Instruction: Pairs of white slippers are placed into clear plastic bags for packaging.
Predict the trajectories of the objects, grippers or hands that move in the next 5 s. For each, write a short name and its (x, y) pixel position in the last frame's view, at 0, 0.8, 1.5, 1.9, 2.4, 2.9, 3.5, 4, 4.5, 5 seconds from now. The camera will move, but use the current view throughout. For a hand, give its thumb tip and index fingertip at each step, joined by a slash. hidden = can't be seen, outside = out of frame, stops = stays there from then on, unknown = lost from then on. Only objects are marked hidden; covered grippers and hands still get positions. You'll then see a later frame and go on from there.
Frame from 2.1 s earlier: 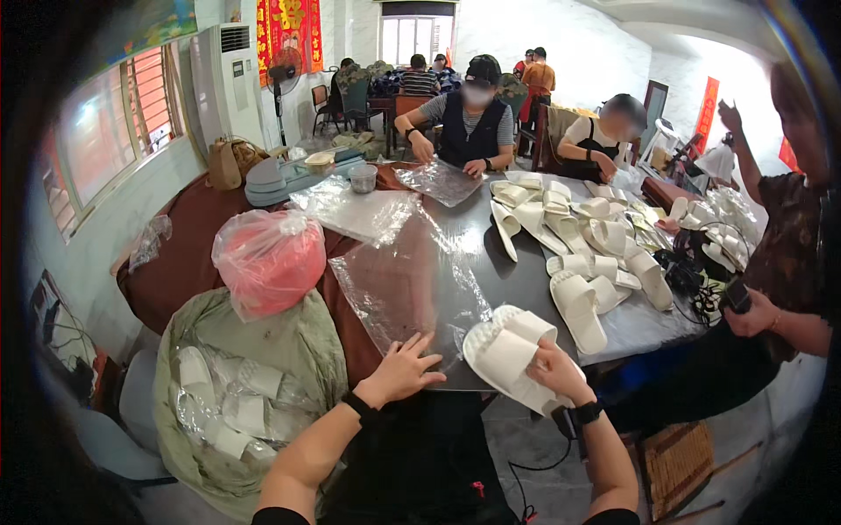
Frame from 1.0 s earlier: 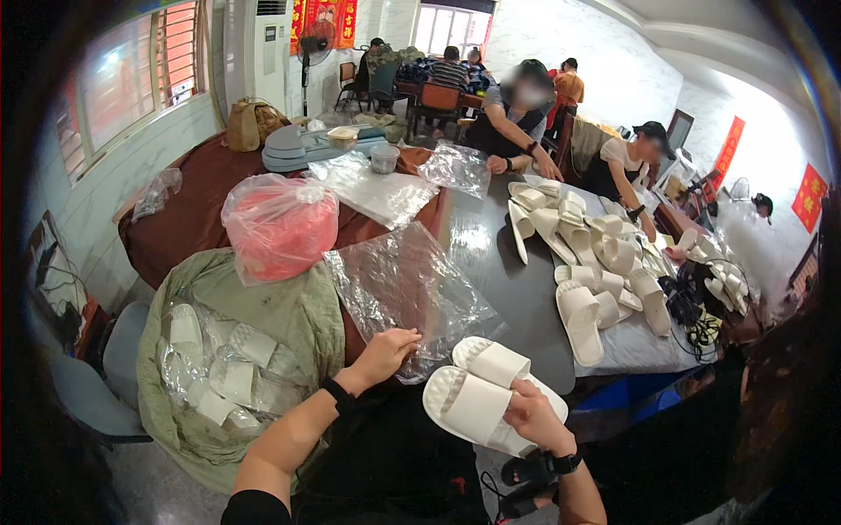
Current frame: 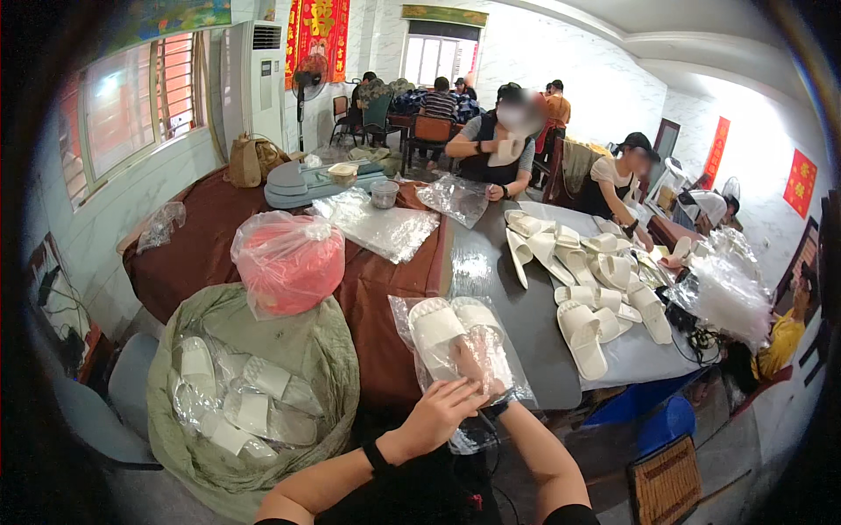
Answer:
pair of white slippers: (459, 344) (457, 348) (457, 348) (459, 352) (462, 336) (324, 304) (220, 426) (196, 421) (224, 420) (241, 414)
clear plastic bag: (460, 357) (461, 364) (462, 354) (460, 354) (458, 336) (317, 296) (216, 429) (196, 423) (225, 423) (243, 416)
large green woven sack: (252, 398) (252, 398) (252, 398) (252, 398) (252, 398) (252, 398) (252, 398) (220, 408) (238, 405) (244, 399)
left hand: (470, 413)/(485, 394) (410, 416)/(432, 404) (411, 401)/(404, 404) (413, 386)/(406, 385) (374, 435)/(367, 401) (272, 454)/(258, 433) (181, 469)/(165, 439) (131, 449)/(123, 433) (246, 439)/(223, 401) (228, 425)/(212, 424)
right hand: (453, 349)/(459, 345) (563, 383)/(553, 361) (517, 379)/(519, 383) (464, 416)/(457, 382) (501, 369)/(487, 353) (389, 331)/(374, 328) (270, 441)/(239, 409) (225, 426)/(191, 418) (308, 469)/(269, 439) (334, 452)/(307, 443)

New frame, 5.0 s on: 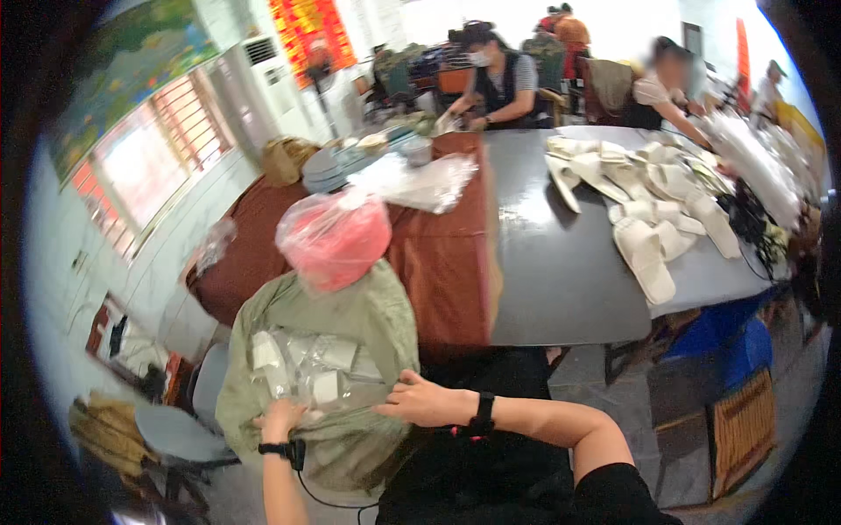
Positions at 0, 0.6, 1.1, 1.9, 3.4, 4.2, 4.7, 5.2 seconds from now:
stack of clear plastic bags: (756, 164) (756, 164) (756, 164) (756, 164) (756, 164) (756, 164) (547, 149) (575, 142)
large green woven sack: (319, 374) (328, 315) stops
left hand: (306, 403)/(293, 405) (459, 361)/(462, 317) (477, 328)/(475, 297) (483, 329)/(477, 301) (489, 333)/(482, 306) (482, 336)/(476, 304) (485, 337)/(479, 306) (501, 333)/(495, 305)
right hand: (405, 412)/(377, 405) (519, 334)/(511, 306) (502, 315)/(488, 283) (508, 316)/(503, 289) (594, 287)/(598, 270) (596, 148)/(621, 175) (581, 184)/(620, 193) (624, 183)/(636, 174)

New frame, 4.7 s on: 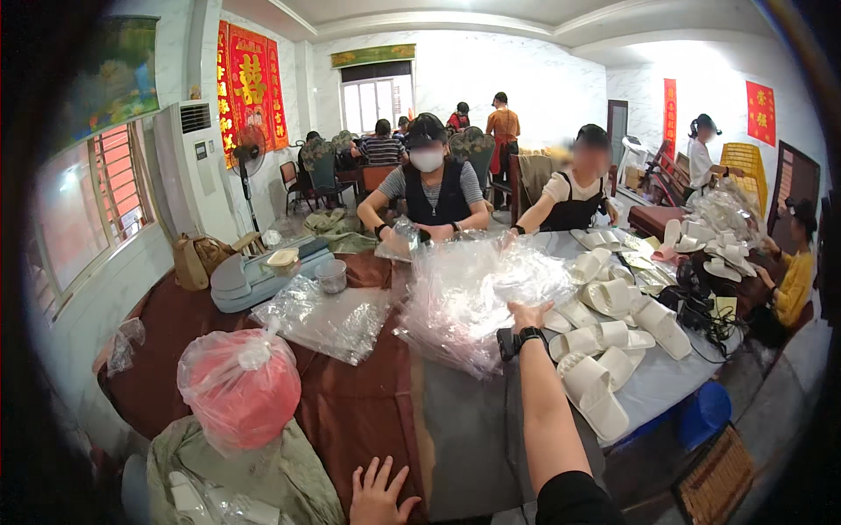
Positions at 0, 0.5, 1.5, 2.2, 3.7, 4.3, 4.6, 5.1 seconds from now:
stack of clear plastic bags: (476, 299) (511, 287) (421, 410) (447, 419) (436, 420) (403, 392) (408, 392) (418, 406)
left hand: (416, 498)/(405, 468) (434, 490)/(422, 462) (325, 436)/(315, 412) (425, 452)/(399, 407) (336, 403)/(349, 409) (338, 428)/(324, 418) (348, 433)/(334, 408) (385, 479)/(382, 435)
right hand: (507, 304)/(549, 306) (556, 300)/(568, 287) (484, 384)/(482, 352) (516, 384)/(518, 402) (490, 407)/(490, 394) (451, 377)/(451, 352) (465, 350)/(494, 333) (441, 409)/(408, 386)

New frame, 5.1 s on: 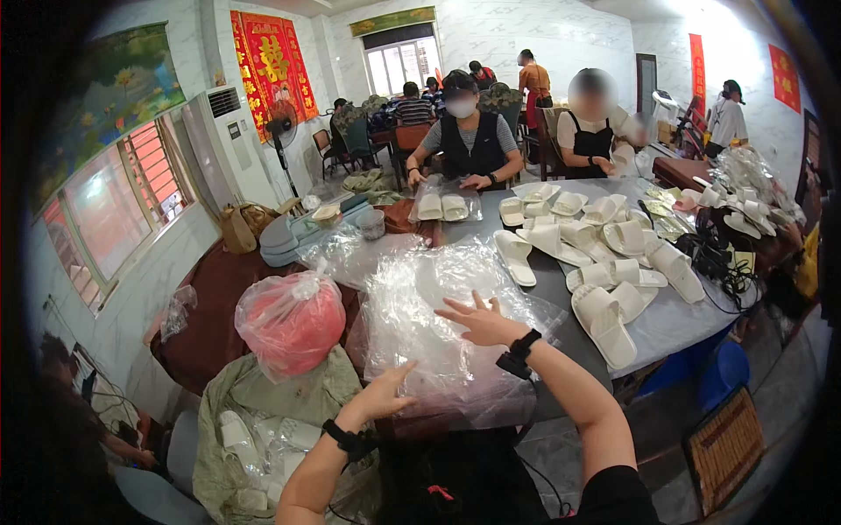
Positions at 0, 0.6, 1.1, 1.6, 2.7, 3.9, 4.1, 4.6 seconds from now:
stack of clear plastic bags: (447, 331) (442, 329) (441, 341) (443, 342) (425, 313) (436, 322) stops
left hand: (415, 399)/(415, 358) (371, 337)/(352, 339) (390, 361)/(399, 378) (402, 368)/(392, 341) (424, 396)/(419, 355) (437, 394)/(429, 355) (436, 396)/(428, 356) (434, 388)/(422, 347)
right hand: (467, 336)/(438, 314) (486, 300)/(511, 271) (485, 315)/(509, 287) (482, 335)/(478, 316) (472, 315)/(498, 287) (422, 302)/(412, 273) (458, 330)/(448, 296) (490, 305)/(489, 278)

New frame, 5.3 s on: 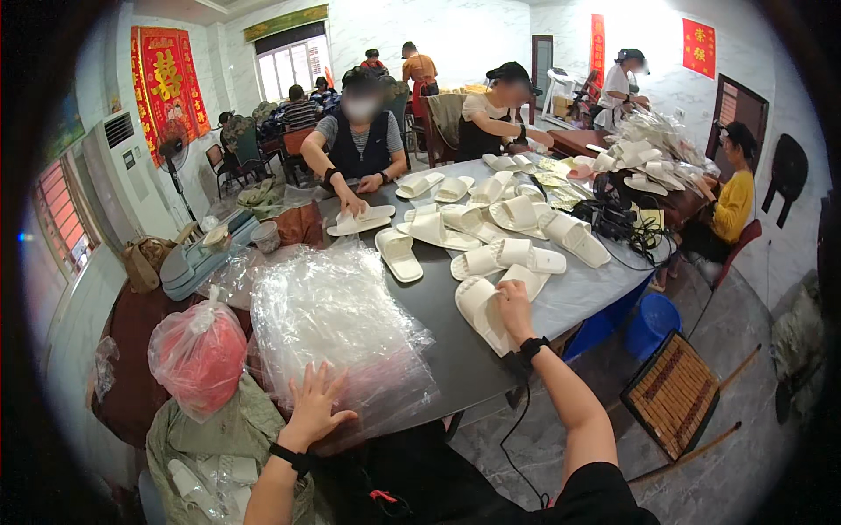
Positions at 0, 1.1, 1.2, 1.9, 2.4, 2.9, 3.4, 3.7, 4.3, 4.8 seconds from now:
pair of white slippers: (486, 314) (491, 258) (491, 267) (519, 245) (445, 343) (456, 350) (458, 341) (435, 383) (416, 401) (376, 352)
clear plastic bag: hidden hidden hidden hidden hidden hidden hidden (332, 343) (343, 346) (377, 364)
left hand: (357, 419)/(345, 374) (358, 416)/(344, 375) (355, 413)/(341, 376) (350, 438)/(347, 394) (356, 404)/(363, 379) (339, 408)/(355, 387) (335, 405)/(349, 381) (342, 402)/(357, 366) (368, 418)/(385, 379) (383, 429)/(415, 397)
right hand: (499, 296)/(498, 286) (515, 248)/(507, 241) (512, 253)/(505, 249) (539, 244)/(531, 239) (469, 325)/(465, 317) (477, 358)/(471, 355) (483, 341)/(478, 336) (472, 395)/(460, 378) (420, 400)/(420, 397) (378, 361)/(382, 349)

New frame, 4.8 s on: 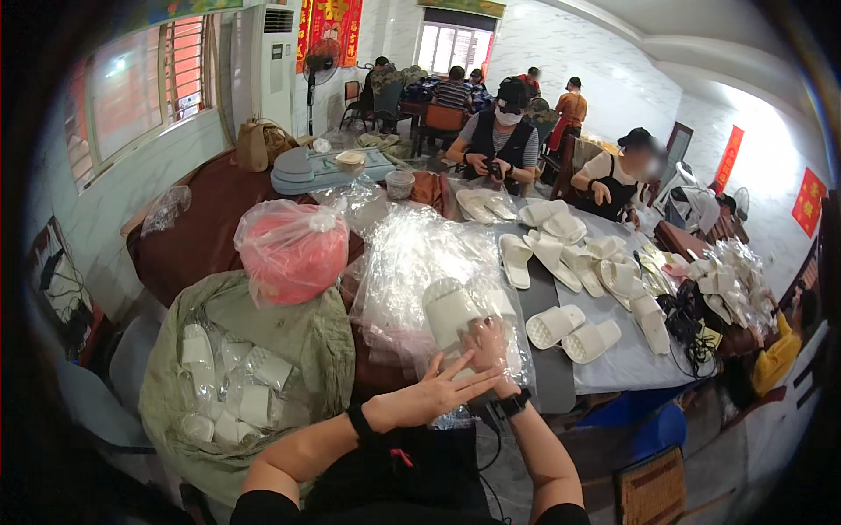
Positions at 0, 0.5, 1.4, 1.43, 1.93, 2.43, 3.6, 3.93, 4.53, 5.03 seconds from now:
pair of white slippers: (470, 328) (456, 322) (462, 337) (462, 337) (462, 337) (449, 332) (202, 354) (199, 364) (208, 373) (208, 373)
clear plastic bag: (467, 339) (463, 337) (463, 351) (464, 348) (464, 338) (438, 345) (205, 357) (202, 367) (209, 374) (209, 374)
left hand: (445, 396)/(496, 379) (412, 388)/(455, 372) (390, 401)/(399, 396) (391, 399)/(398, 395) (409, 389)/(436, 363) (429, 392)/(441, 354) (236, 403)/(224, 370) (251, 401)/(231, 357) (415, 365)/(431, 349) (411, 364)/(435, 348)
right hand: (461, 337)/(470, 329) (457, 359)/(462, 333) (505, 410)/(500, 402) (505, 406)/(501, 401) (498, 386)/(507, 372) (477, 404)/(467, 381) (350, 335)/(321, 321) (408, 315)/(403, 296) (498, 345)/(498, 329) (576, 345)/(580, 330)

